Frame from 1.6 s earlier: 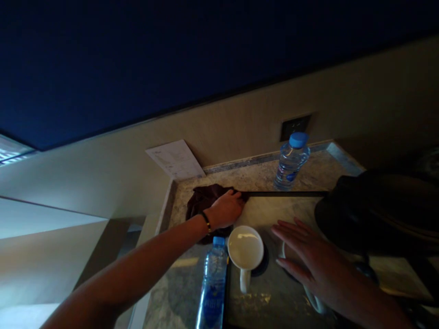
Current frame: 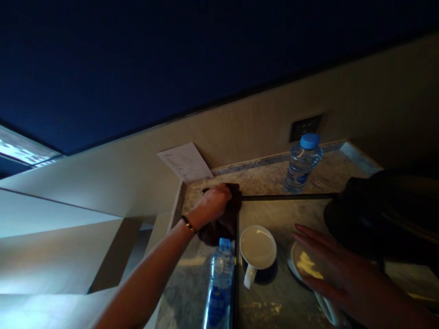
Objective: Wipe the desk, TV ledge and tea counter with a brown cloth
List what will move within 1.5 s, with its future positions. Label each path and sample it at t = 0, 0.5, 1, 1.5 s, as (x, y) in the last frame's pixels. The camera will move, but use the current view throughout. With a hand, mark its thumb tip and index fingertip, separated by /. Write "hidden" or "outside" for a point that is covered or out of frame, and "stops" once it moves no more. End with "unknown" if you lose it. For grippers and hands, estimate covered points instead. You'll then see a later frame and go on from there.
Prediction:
brown cloth: (221, 216) (197, 219) stops
water bottle with blue cap: (220, 287) (220, 287) (184, 260) (241, 204)
water bottle with blue cap: (302, 164) (302, 164) (298, 170) (310, 158)
left hand: (223, 202)/(226, 206) (206, 250)/(202, 235) (195, 242)/(184, 216) (253, 200)/(242, 180)
right hand: (305, 274)/(293, 237) (331, 232)/(316, 190) (296, 154)/(296, 144) (317, 134)/(316, 131)

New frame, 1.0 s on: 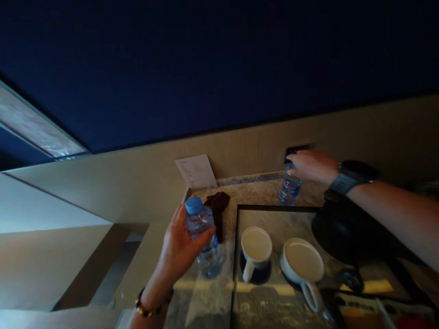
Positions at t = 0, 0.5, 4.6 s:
water bottle with blue cap: (204, 238) (246, 203) (222, 171)
water bottle with blue cap: (291, 185) (299, 175) (247, 170)
black-rimmed serving tray: (326, 274) (326, 274) (280, 218)
left hand: (210, 228)/(201, 209) (255, 202)/(248, 186) (217, 229)/(217, 227)
right hand: (289, 170)/(289, 163) (303, 157)/(302, 155) (329, 209)/(330, 219)

